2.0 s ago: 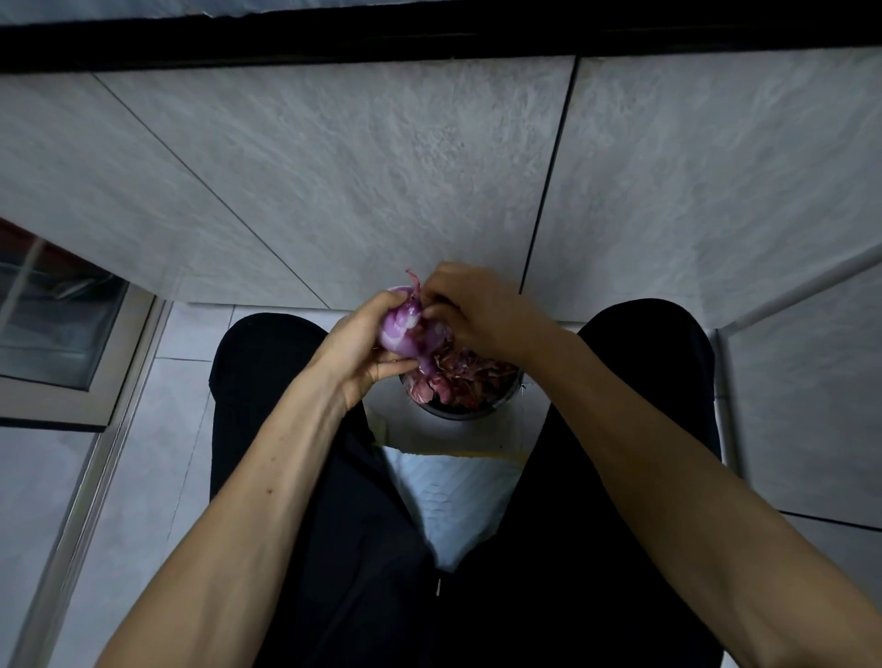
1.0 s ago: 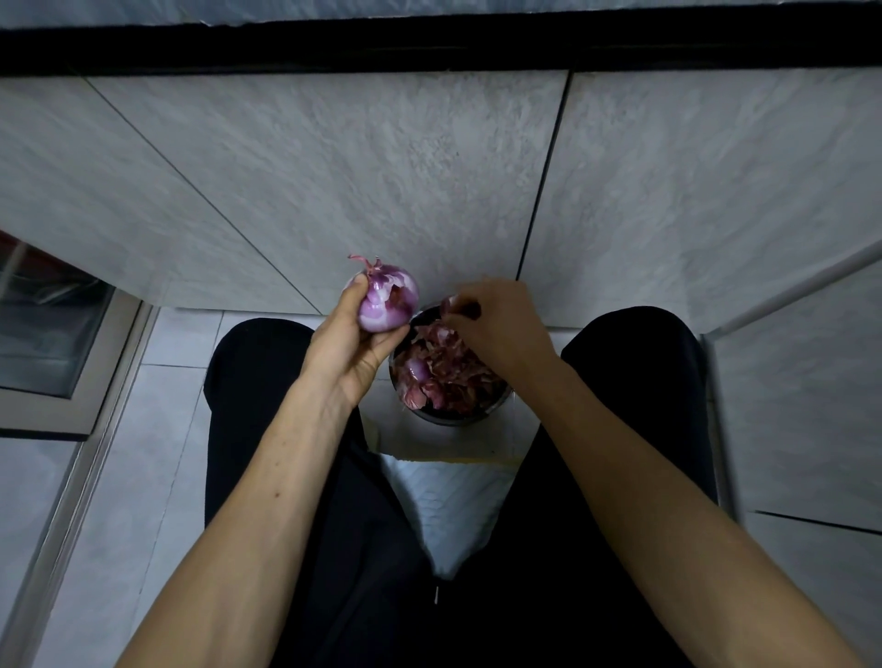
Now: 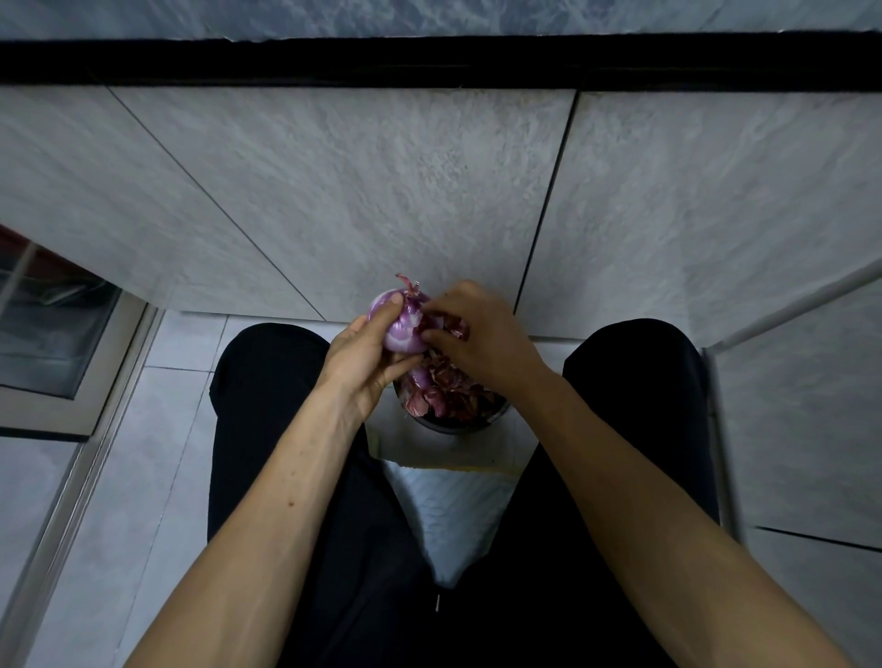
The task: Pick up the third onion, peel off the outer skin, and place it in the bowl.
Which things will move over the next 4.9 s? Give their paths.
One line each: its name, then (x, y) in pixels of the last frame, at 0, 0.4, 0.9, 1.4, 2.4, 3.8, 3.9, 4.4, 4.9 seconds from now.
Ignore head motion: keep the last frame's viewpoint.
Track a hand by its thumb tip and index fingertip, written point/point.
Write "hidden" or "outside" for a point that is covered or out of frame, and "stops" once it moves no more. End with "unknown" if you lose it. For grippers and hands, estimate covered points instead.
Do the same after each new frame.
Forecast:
large peeled red onion: (402, 321) (406, 324) (398, 310) (386, 294) (414, 328) (413, 320) (413, 321) (415, 320) (395, 311)
left hand: (404, 297)/(409, 308) (402, 300)/(411, 318) (391, 291)/(398, 303) (367, 280)/(388, 287) (411, 305)/(408, 315) (411, 311)/(408, 305) (414, 311)/(406, 303) (409, 303)/(415, 306) (379, 294)/(395, 297)
right hand: (425, 334)/(420, 312) (427, 333)/(432, 338) (428, 334)/(430, 338) (464, 317)/(469, 318) (430, 326)/(429, 302) (435, 310)/(459, 336) (434, 308)/(460, 337) (456, 300)/(469, 332) (483, 294)/(485, 311)

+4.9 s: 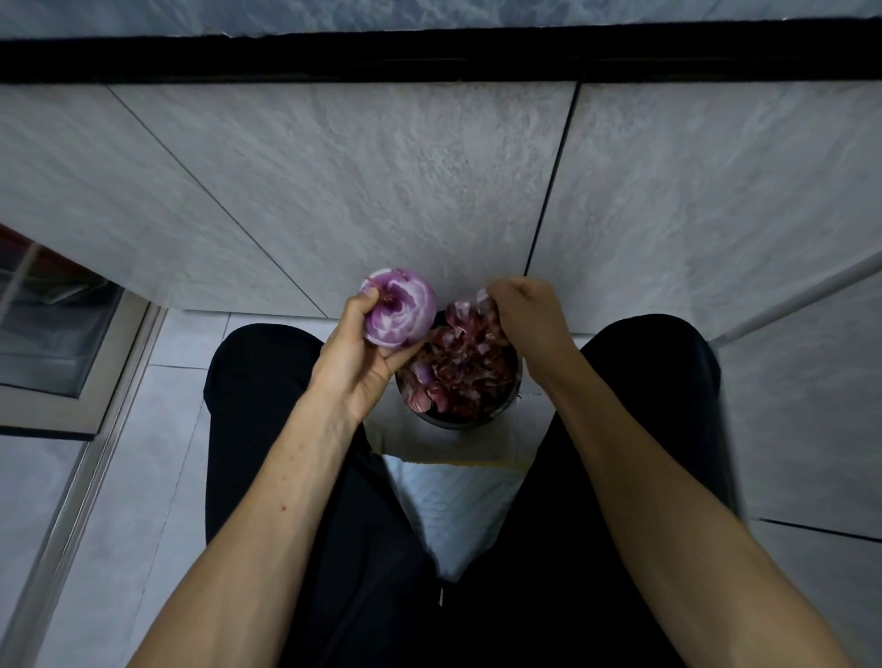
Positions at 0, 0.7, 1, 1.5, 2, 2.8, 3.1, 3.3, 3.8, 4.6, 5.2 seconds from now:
large peeled red onion: (397, 307) (403, 323) (402, 327) (409, 323) (400, 313) (400, 321) (403, 318) (410, 302) (390, 256) outside outside
left hand: (380, 291)/(396, 293) (396, 305)/(403, 310) (399, 313)/(402, 309) (407, 312)/(412, 308) (387, 298)/(400, 299) (395, 306)/(400, 310) (391, 297)/(384, 312) (386, 291)/(384, 304) (353, 273)/(345, 253) outside outside
right hand: (485, 289)/(486, 307) (461, 330)/(484, 338) (444, 295)/(445, 296) (433, 296)/(443, 308) (462, 275)/(460, 294) (463, 328)/(470, 338) (459, 324)/(437, 295) (416, 362)/(422, 282) (357, 317)/(385, 214) outside outside

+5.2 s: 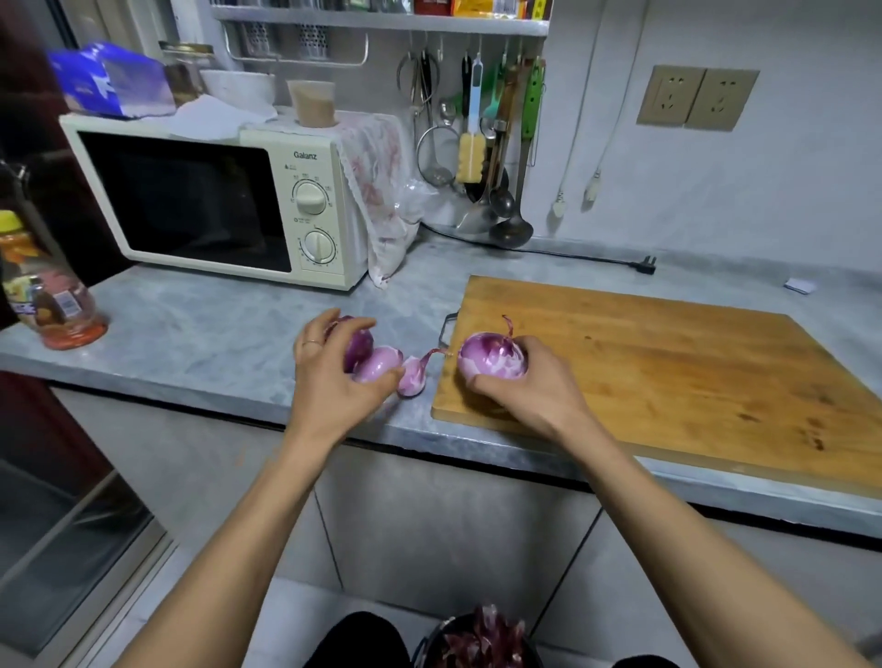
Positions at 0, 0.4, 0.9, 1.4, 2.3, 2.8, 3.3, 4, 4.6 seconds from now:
large peeled red onion: (492, 358) (438, 328) (412, 328) (457, 297) (649, 311) (654, 346) (681, 333) stops
dark purple onion: (356, 346) (350, 334) (332, 336) (376, 321) (518, 322) (521, 322) (508, 319) (537, 302) (520, 311)
medium pale purple peeled onion: (379, 366) (377, 364) (366, 361) (412, 338) (553, 349) (554, 351) (546, 341) (575, 334) (576, 335)
small peeled onion bulb with thin stem: (411, 376) (411, 376) (395, 371) (443, 345) (606, 364) (606, 364) (616, 359) (633, 351) hidden
left hand: (400, 372)/(377, 328) (396, 397)/(380, 333) (379, 381)/(364, 349) (423, 350)/(407, 327) (564, 362)/(546, 332) (570, 364)/(555, 335) (562, 351)/(541, 327) (567, 318)/(570, 315) (525, 329)/(531, 279)
right hand: (465, 373)/(498, 355) (417, 343)/(442, 338) (390, 322)/(399, 341) (442, 292)/(448, 308) (626, 322)/(659, 317) (683, 340)/(694, 341) (612, 354)/(614, 357) (628, 352)/(635, 341) (567, 341)/(595, 313)

